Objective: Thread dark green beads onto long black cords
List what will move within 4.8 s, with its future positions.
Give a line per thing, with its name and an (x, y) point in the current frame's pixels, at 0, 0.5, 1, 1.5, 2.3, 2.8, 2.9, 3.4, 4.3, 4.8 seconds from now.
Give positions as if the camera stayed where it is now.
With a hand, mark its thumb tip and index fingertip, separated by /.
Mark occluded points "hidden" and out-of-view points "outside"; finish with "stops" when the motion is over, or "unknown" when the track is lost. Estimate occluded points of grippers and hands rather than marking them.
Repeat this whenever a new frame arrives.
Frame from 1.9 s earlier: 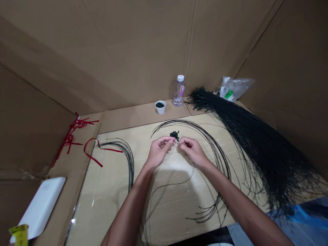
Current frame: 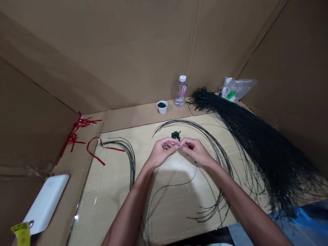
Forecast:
left hand: (180, 147)/(180, 144) (179, 146)/(179, 147) (177, 143)/(177, 145) stops
right hand: (180, 147)/(181, 151) (180, 146)/(180, 148) (187, 154)/(189, 156) (186, 142)/(186, 144) (185, 142)/(184, 144) (182, 146)/(182, 148) stops

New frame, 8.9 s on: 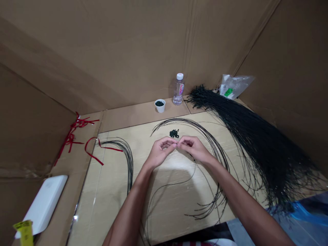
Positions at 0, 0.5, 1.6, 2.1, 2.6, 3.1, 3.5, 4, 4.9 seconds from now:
long black cord: (195, 164) (194, 164) (199, 158) (199, 159) (196, 162) stops
left hand: (178, 146)/(177, 143) (177, 144)/(177, 145) (179, 141)/(180, 140) (179, 139)/(178, 139) (175, 138)/(174, 136) (177, 139)/(176, 136) (177, 139)/(177, 137) stops
right hand: (177, 146)/(179, 148) (176, 145)/(178, 147) (187, 137)/(188, 139) (188, 137)/(188, 139) (182, 142)/(182, 143) stops

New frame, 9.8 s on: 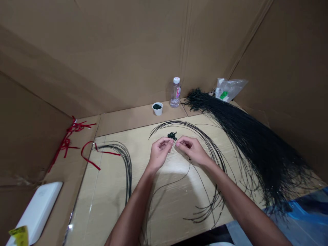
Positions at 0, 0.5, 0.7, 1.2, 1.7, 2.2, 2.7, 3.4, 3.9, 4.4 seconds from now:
long black cord: (190, 163) (192, 163) (192, 162) (192, 163) (194, 164) (194, 166) (192, 168) (178, 162) (175, 161) (176, 159)
left hand: (174, 141)/(174, 142) (175, 142)/(175, 143) (172, 140)/(173, 141) (175, 142)/(173, 143) (178, 145)/(179, 141) (175, 146)/(177, 147) (174, 146)/(175, 146) (157, 140)/(158, 139) (157, 138)/(157, 135) (176, 150)/(175, 149)
right hand: (176, 145)/(177, 147) (176, 144)/(177, 147) (177, 143)/(177, 147) (177, 144)/(177, 147) (179, 143)/(178, 147) (179, 145)/(177, 150) (177, 145)/(175, 150) (173, 156)/(181, 163) (171, 153)/(176, 162) (172, 152)/(176, 160)

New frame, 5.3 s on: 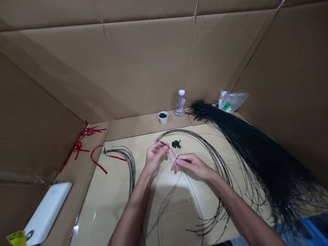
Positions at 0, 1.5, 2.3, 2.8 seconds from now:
long black cord: (181, 170) (182, 169) (186, 171) (188, 172)
left hand: (169, 147)/(168, 145) (169, 147)/(165, 140) (173, 151)/(170, 143) (175, 153)/(171, 143)
right hand: (176, 161)/(174, 170) (176, 158)/(176, 167) (177, 155)/(174, 159) (178, 156)/(180, 161)

